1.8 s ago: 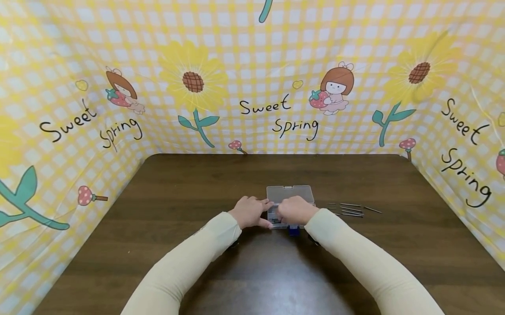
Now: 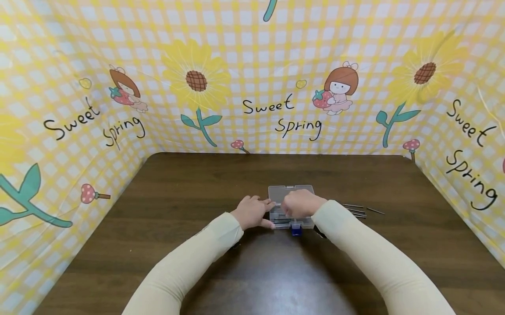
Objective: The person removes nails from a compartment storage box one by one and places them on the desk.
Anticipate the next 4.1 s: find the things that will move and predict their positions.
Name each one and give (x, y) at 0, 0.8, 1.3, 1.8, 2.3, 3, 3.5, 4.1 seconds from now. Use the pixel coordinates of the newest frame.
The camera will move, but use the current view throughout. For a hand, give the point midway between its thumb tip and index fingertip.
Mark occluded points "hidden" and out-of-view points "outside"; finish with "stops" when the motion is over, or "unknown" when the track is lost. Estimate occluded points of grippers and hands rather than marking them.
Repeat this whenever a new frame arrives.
silver metal nail: (284, 214) (309, 207) (330, 207) (352, 206) (370, 209) (371, 214) (370, 213) hidden
right hand: (282, 213) (306, 206) unknown

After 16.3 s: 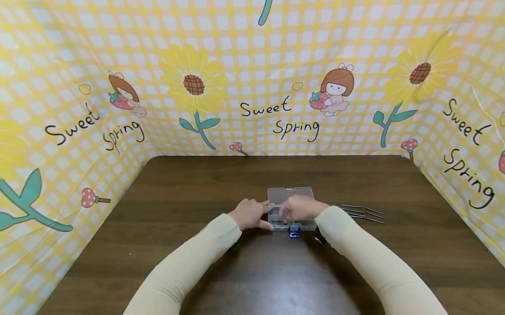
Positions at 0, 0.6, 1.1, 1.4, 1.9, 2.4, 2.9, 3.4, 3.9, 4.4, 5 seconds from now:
silver metal nail: hidden hidden hidden hidden hidden hidden (279, 220) (279, 219) (283, 216) (293, 213) (324, 211)
right hand: (274, 220) (273, 224) (276, 223) (275, 223) (275, 223) (274, 222) (274, 223) (275, 220) (278, 218) (289, 213) (322, 210)

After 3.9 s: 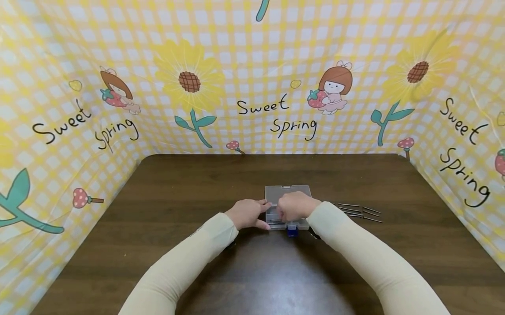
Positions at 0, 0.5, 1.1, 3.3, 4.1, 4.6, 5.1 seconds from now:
silver metal nail: (281, 216) (291, 213) (322, 210) (379, 223) (372, 225) stops
right hand: (276, 218) (287, 213) (320, 209) (374, 225) (370, 227) (368, 226) (361, 222)

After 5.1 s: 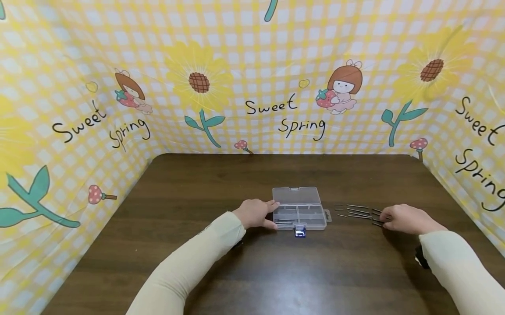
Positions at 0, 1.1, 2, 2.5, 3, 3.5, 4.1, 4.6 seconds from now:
right hand: (371, 223) (332, 215) (291, 211) (275, 215) (275, 221) (277, 223) (279, 222) (282, 219)

